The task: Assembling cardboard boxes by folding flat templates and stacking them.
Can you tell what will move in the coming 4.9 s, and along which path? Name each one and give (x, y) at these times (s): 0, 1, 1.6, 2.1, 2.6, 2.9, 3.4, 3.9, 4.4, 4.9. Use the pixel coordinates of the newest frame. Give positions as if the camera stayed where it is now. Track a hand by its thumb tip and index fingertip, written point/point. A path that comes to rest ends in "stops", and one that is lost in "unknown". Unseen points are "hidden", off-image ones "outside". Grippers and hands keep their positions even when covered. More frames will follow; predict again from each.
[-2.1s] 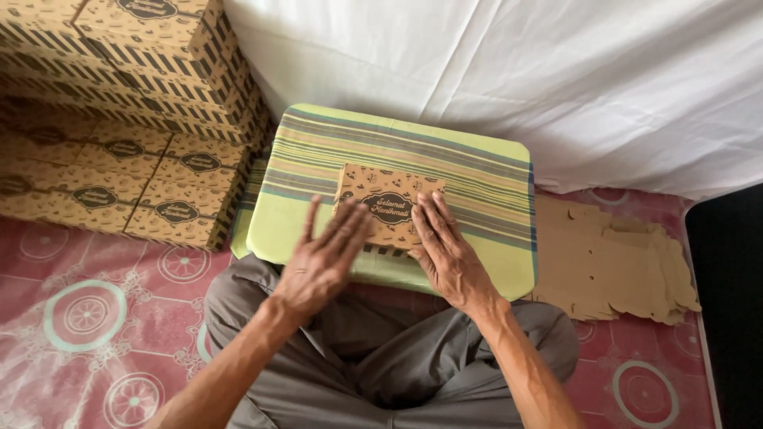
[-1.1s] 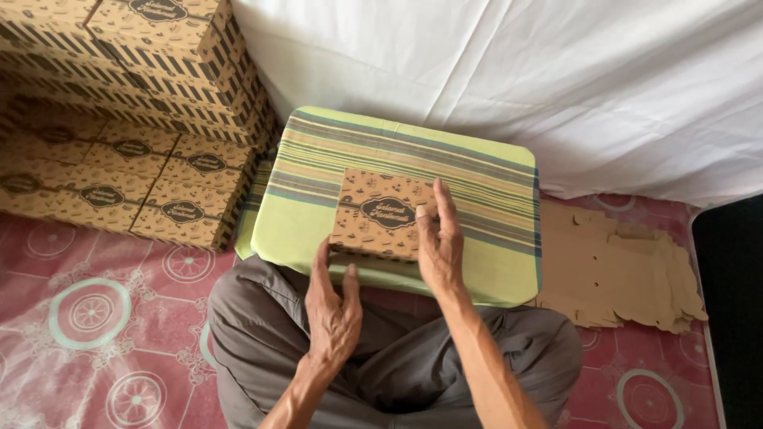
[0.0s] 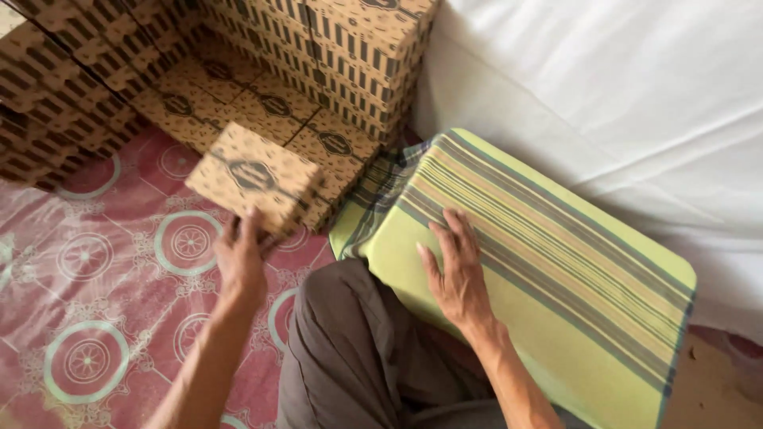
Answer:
assembled printed cardboard box: (254, 179) (193, 56) (204, 57) hidden hidden hidden hidden hidden hidden hidden
foldable cardboard box template: (718, 387) (718, 387) (718, 387) (718, 387) (718, 387) (718, 387) outside outside outside (690, 307)
left hand: (251, 209)/(242, 212) (213, 94)/(213, 72) (213, 118)/(203, 82) (421, 226)/(415, 200) (427, 217)/(438, 204) (431, 214)/(435, 197) (441, 220)/(453, 203) (460, 225)/(471, 206) (479, 233)/(482, 213) (485, 187)/(484, 187)
right hand: (419, 248)/(429, 224) (409, 264)/(423, 228) (407, 263)/(422, 230) (459, 256)/(459, 242) (637, 384)/(654, 373) (566, 377)/(605, 364) (592, 385)/(604, 378) (648, 407)/(655, 421) outside (475, 273)/(484, 253)

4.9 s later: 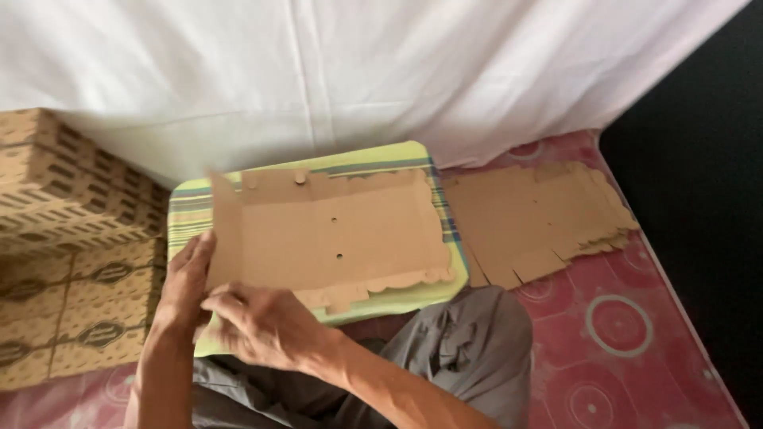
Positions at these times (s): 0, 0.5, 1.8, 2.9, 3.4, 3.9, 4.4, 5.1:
foldable cardboard box template: (328, 238) (307, 254) (283, 280) (303, 269) (304, 259) (300, 265) (303, 264) (308, 287)
left hand: (205, 238)/(220, 232) (199, 206)/(189, 201) (128, 226)/(191, 251) (231, 248)/(222, 273) (234, 255)/(223, 255) (246, 260)/(216, 250) (238, 267)/(226, 255) (253, 320)/(264, 291)
right hand: (217, 325)/(209, 303) (397, 197)/(393, 172) (435, 231)/(429, 220) (434, 209)/(427, 213) (432, 206)/(402, 194) (397, 233)/(347, 249) (408, 237)/(363, 257) (413, 288)/(383, 289)

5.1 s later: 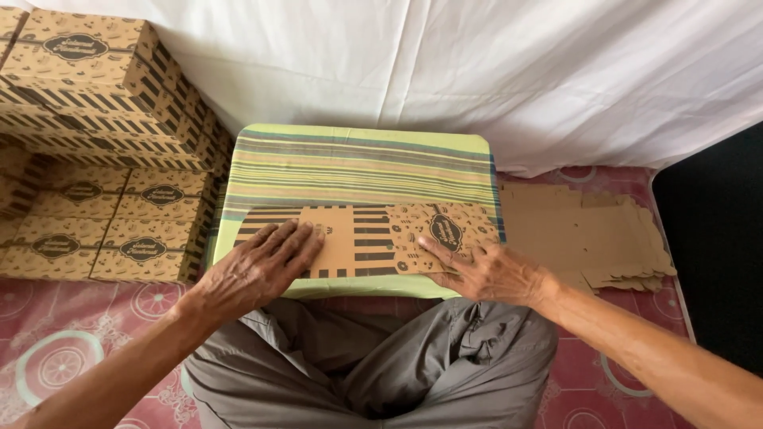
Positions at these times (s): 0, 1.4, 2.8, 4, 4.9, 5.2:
left hand: (301, 261)/(317, 236) (367, 242)/(351, 204) (367, 242)/(351, 206) (271, 211)/(266, 182) (287, 213)/(264, 185) (428, 264)/(411, 225)
right hand: (449, 270)/(421, 263) (460, 260)/(431, 261) (397, 231)/(402, 189) (411, 219)/(415, 187) (427, 223)/(435, 189) (419, 243)/(404, 215)

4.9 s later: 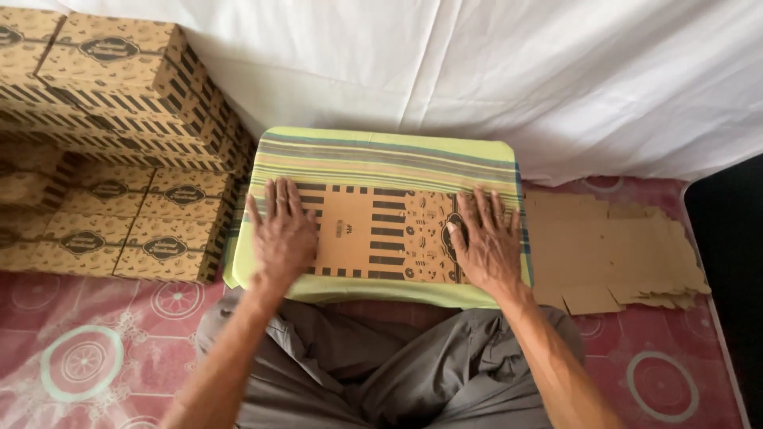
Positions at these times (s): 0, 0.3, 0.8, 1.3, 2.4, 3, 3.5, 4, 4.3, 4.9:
foldable cardboard box template: (384, 234) (389, 236) (401, 233) (397, 231) (396, 237) stops
left hand: (312, 210)/(290, 183) (451, 268)/(434, 228) (325, 251)/(314, 224) (372, 241)/(377, 231) (386, 221)/(393, 208) (348, 183)/(352, 177) (437, 200)/(435, 190) (299, 184)/(294, 182) (422, 266)/(426, 260) (276, 244)/(269, 253)
right hand: (452, 226)/(461, 191) (442, 246)/(428, 217) (425, 243)/(431, 204) (435, 234)/(431, 206) (429, 242)/(426, 207) (429, 243)/(433, 205) (428, 245)/(438, 206) (426, 244)/(437, 204) (429, 238)/(437, 206) (433, 240)/(440, 208)

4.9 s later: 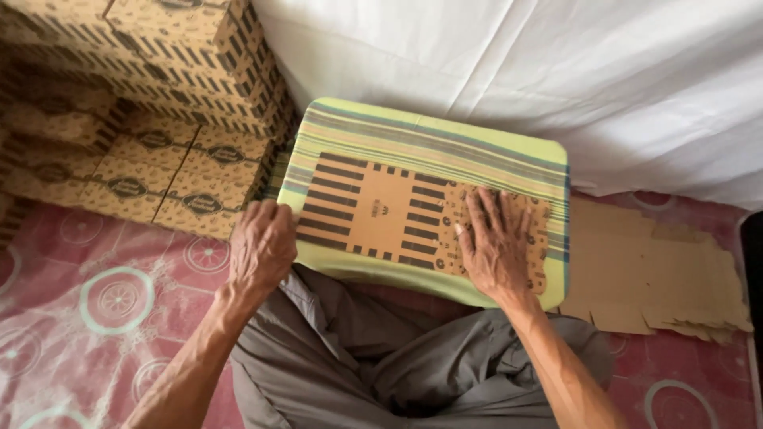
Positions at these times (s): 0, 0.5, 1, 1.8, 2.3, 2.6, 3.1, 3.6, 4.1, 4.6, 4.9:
foldable cardboard box template: (422, 222) (432, 219) (438, 217) (434, 225) (429, 223) (428, 222) (425, 222) (427, 224) (426, 217) (421, 222) (414, 225)
left hand: (299, 216)/(291, 224) (416, 198)/(412, 165) (423, 195)/(418, 160) (405, 193)/(404, 163) (401, 211)/(402, 175) (443, 225)/(449, 187) (393, 213)/(401, 182) (413, 282)/(420, 241) (430, 208)/(411, 170) (369, 201)/(362, 163) (340, 187)/(336, 166)
right hand: (458, 228)/(468, 197) (444, 239)/(452, 240) (526, 269)/(523, 272) (529, 213)/(542, 184) (476, 225)/(481, 189) (464, 224)/(466, 187) (463, 225)/(464, 190) (458, 230)/(471, 190) (461, 262)/(459, 228) (506, 216)/(503, 190) (502, 205)/(502, 189)

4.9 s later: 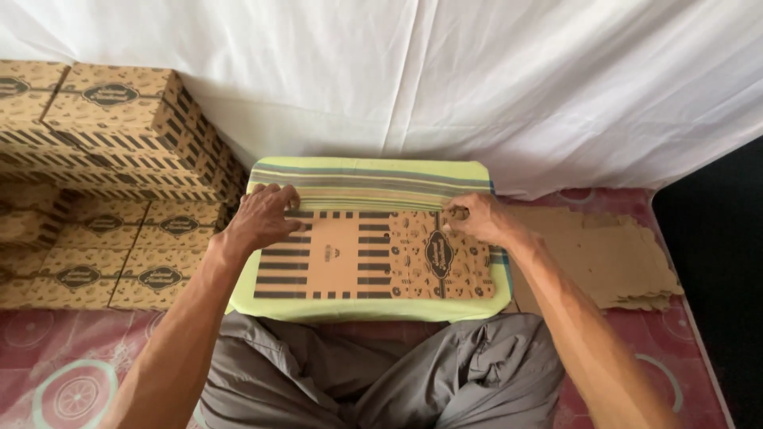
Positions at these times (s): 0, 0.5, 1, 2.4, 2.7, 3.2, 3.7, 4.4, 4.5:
foldable cardboard box template: (373, 254) (371, 185) (358, 229) (374, 224) (377, 218) (385, 218) stops
left hand: (300, 228)/(295, 211) (271, 232)/(267, 217) (258, 240)/(236, 208) (339, 293)/(318, 288) (336, 261)/(319, 274) (359, 268)/(341, 251) (366, 257)/(356, 266) (349, 274)/(342, 273) (350, 281)/(343, 277)
right hand: (446, 224)/(445, 210) (485, 184)/(481, 176) (417, 272)/(415, 233) (436, 261)/(446, 229) (441, 267)/(434, 255) (447, 255)/(448, 243) (363, 296)/(368, 283) (370, 284)/(369, 267) (371, 283)/(371, 265)

